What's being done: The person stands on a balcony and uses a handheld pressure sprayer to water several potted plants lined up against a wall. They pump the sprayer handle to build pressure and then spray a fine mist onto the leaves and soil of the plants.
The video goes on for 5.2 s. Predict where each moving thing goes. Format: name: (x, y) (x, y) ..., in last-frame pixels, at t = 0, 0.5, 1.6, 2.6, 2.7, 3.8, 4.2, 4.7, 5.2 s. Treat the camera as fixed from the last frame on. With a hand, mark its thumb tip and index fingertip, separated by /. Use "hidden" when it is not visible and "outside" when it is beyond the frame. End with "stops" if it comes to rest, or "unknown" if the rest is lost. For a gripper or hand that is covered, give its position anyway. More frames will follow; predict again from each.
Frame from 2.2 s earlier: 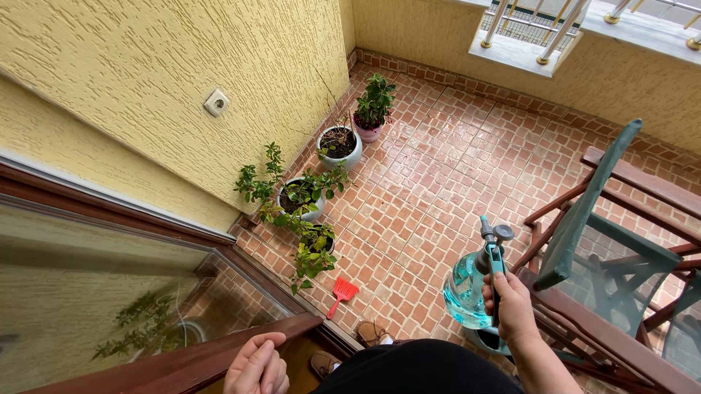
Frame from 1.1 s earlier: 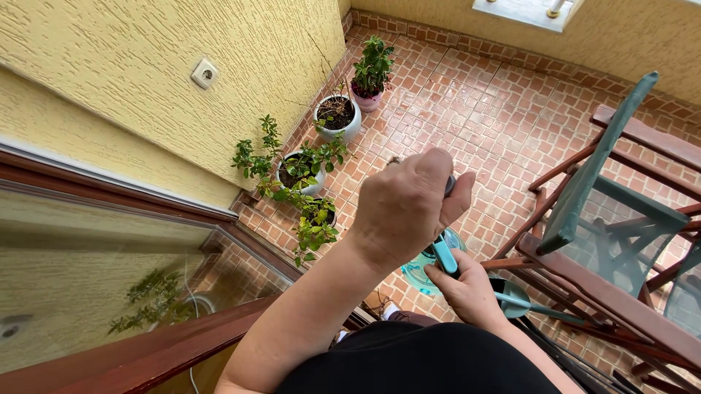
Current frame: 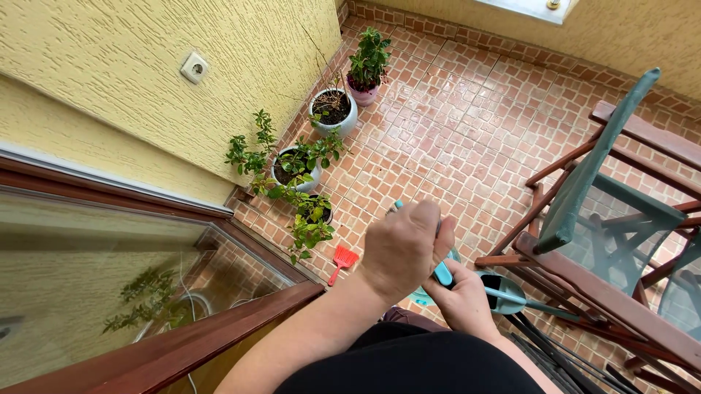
turquoise pump pressure sprayer: (438, 274) (443, 269) (438, 281) (436, 281) (435, 281) (419, 256) (429, 253) (427, 278) (426, 285)
left hand: (449, 217)/(430, 225) (450, 233)/(433, 236) (457, 221)/(433, 229) (448, 214)/(430, 225) (442, 209)/(427, 219) (371, 194)/(377, 195) (380, 228)/(383, 237) (403, 222)/(414, 229) (406, 223)/(410, 225)
right hand: (421, 278)/(431, 284) (426, 275)/(433, 284) (422, 279)/(422, 278) (416, 281)/(420, 283) (412, 280)/(418, 283) (419, 279)/(420, 274) (434, 267)/(435, 270) (442, 324)/(449, 279) (442, 292)/(440, 311)

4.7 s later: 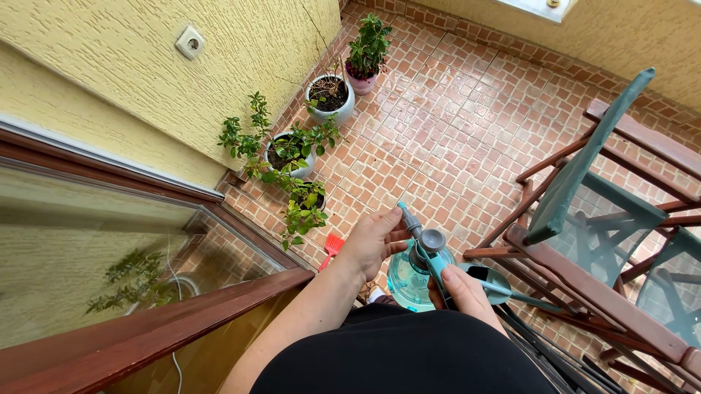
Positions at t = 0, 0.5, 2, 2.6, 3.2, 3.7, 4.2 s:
left hand: (400, 210)/(410, 218) (402, 212)/(406, 214) (402, 208)/(411, 212) (380, 212)/(385, 216) (381, 213)/(384, 218) (385, 215)/(382, 217) (387, 212)/(383, 218)
right hand: (434, 312)/(444, 268) (435, 281)/(432, 300) (433, 282)/(421, 278) (417, 279)/(409, 283) stops

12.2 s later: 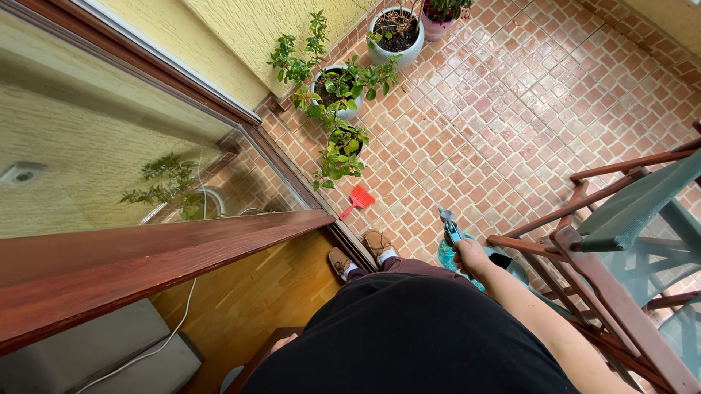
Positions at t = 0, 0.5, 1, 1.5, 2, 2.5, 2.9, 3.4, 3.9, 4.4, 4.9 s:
turquoise pump pressure sprayer: (453, 248) (457, 253) (457, 263) (444, 290) (424, 304) (420, 295) (419, 284) (414, 259) (435, 229) (439, 229) (438, 239)
right hand: (455, 245)/(452, 251) (459, 251)/(456, 256) (462, 259)/(459, 261) (458, 282)/(451, 281) (448, 297)/(440, 296) (439, 291)/(435, 289) (438, 276)/(427, 281) (428, 245)/(421, 250) (440, 217)/(434, 223) (440, 217)/(436, 224) (443, 232)/(439, 238)

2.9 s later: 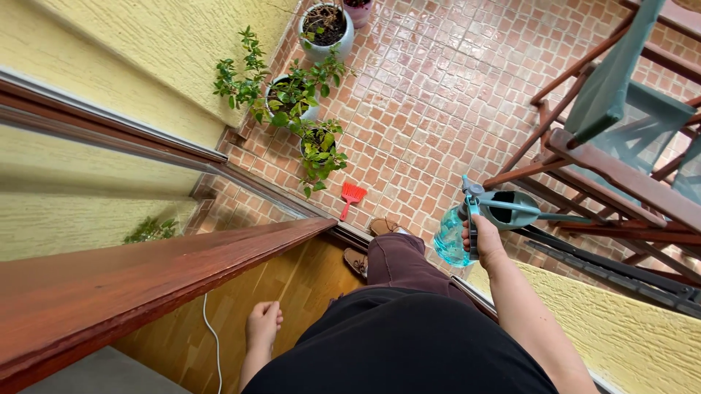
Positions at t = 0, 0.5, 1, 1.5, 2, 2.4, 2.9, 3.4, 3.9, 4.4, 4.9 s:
turquoise pump pressure sprayer: (458, 230) (444, 207) (449, 174) (453, 172) (457, 182) (449, 214) (430, 256) (421, 270) (416, 274) (423, 292) (421, 307)
left hand: (276, 304)/(280, 307) (299, 296)/(303, 300) (335, 329)/(337, 334) (348, 329)/(350, 334) (330, 268)/(332, 269) (336, 253)/(337, 252) (366, 244)/(364, 257) (437, 210)/(441, 217) (428, 215)/(430, 219) (377, 245)/(377, 250) (271, 307)/(274, 307)
right hand: (473, 214)/(465, 224) (452, 188)/(447, 196) (449, 161)/(446, 168) (450, 161)/(449, 169) (459, 173)/(457, 180) (454, 210)/(451, 216) (444, 255)/(435, 257) (442, 272)/(429, 274) (431, 278)/(419, 282) (435, 288)/(425, 292) (421, 294)/(417, 300)

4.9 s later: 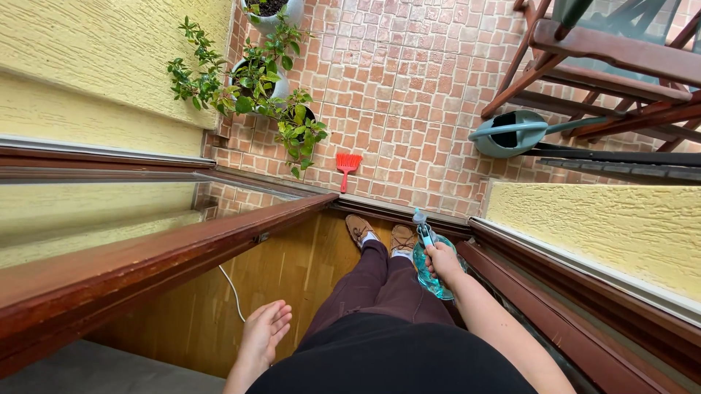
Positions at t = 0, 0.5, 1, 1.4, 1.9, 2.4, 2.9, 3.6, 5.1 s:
turquoise pump pressure sprayer: (432, 260) (426, 277) (420, 277) (416, 274) (418, 268) (414, 263) (409, 257) (421, 269) (420, 260)
left hand: (278, 304)/(283, 303) (249, 300)/(253, 297) (230, 306)/(234, 302) (227, 314)/(230, 310) (231, 312)/(234, 308) (237, 305)/(240, 302) stops
right hand: (429, 248)/(426, 256) (422, 262)/(420, 269) (419, 261)/(416, 268) (415, 260)/(411, 266) (416, 255)/(413, 262) (407, 256)/(408, 264) (403, 251)/(404, 259) (415, 257)/(413, 264) (417, 247)/(415, 253)

